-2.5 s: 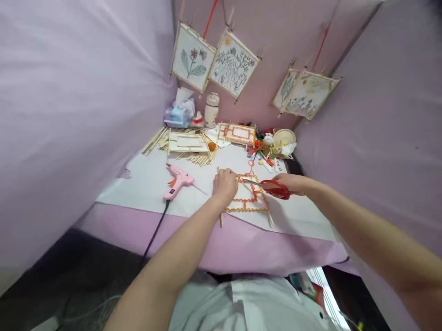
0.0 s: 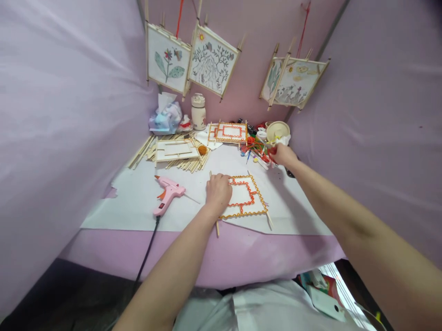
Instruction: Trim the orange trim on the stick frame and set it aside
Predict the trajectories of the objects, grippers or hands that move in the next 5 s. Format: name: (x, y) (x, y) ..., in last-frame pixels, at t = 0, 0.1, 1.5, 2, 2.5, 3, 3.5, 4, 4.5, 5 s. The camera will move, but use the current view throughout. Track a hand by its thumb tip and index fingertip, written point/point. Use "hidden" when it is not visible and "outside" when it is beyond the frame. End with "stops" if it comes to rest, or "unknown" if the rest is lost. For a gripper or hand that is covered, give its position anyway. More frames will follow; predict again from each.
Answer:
red-handled scissors: (271, 154) (268, 164) (273, 164) stops
stick frame with orange and red trim: (240, 196) (239, 196) (240, 193) (249, 178) (237, 160) (252, 148) (258, 146) (247, 152) (248, 165) (257, 207)
left hand: (226, 184)/(230, 179) (226, 183)/(230, 177) (217, 177)/(215, 170) (227, 168)/(218, 164) (225, 170)/(219, 166) (218, 169)/(215, 170) (218, 173)/(204, 158) (226, 173)/(227, 174) (220, 169)/(221, 170) (210, 163)/(228, 177)
right hand: (270, 153)/(275, 150) (267, 167)/(271, 165) (257, 176)/(253, 179) (268, 162)/(265, 157) (268, 168)/(259, 163) (270, 166)/(264, 165) (273, 165)/(269, 164) (267, 171)/(262, 169) (280, 158)/(275, 151) (255, 174)/(257, 176)

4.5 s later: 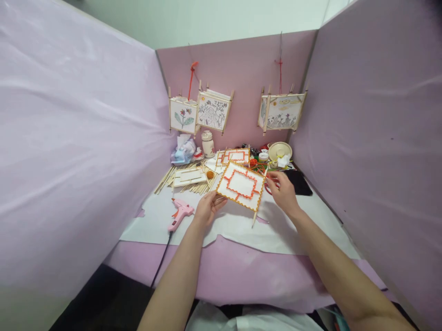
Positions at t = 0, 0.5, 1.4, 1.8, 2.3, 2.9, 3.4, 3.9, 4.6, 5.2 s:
stick frame with orange and red trim: (241, 185) (248, 221) (239, 182) (238, 182) (236, 180) (239, 180) (239, 184) (252, 169) (237, 188) (239, 184)
left hand: (218, 190)/(220, 190) (208, 186)/(223, 196) (221, 195)/(221, 193) (222, 197)/(222, 193) (225, 200)/(222, 192) (222, 193)/(226, 191) (224, 196)/(228, 193) (218, 192)/(218, 198) (228, 201)/(230, 197) (228, 200)/(230, 196)
right hand: (266, 177)/(264, 171) (242, 192)/(246, 194) (259, 197)/(257, 193) (259, 196)/(257, 196) (258, 196)/(260, 199) (263, 191)/(261, 194) (263, 186)/(255, 190) (265, 187)/(261, 181) (259, 193)/(252, 192) (258, 196)/(253, 189)

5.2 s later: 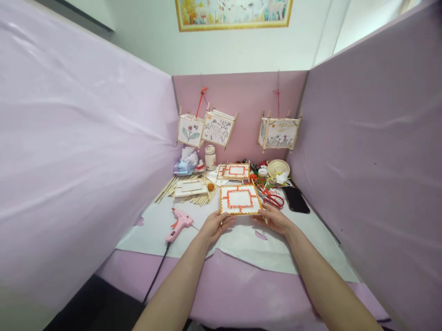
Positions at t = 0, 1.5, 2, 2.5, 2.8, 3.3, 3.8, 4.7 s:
stick frame with orange and red trim: (240, 199) (224, 171) stops
plain stick frame with white paper: (191, 187) (191, 187) (191, 187) (191, 187) (191, 187) (192, 188) (187, 169) (240, 215)
left hand: (228, 213)/(231, 210) (222, 207)/(225, 206) (227, 208)/(234, 205) (223, 206)/(230, 202) (229, 208)/(232, 204) (181, 187)/(175, 186) (181, 172)/(180, 172) (228, 216)/(222, 206)
right hand: (258, 212)/(253, 204) (231, 182)/(231, 183) (236, 211)/(238, 219) (243, 207)/(239, 212) (239, 211)/(242, 223) (236, 217)/(235, 222) (238, 218)/(235, 219) (259, 201)/(255, 203)

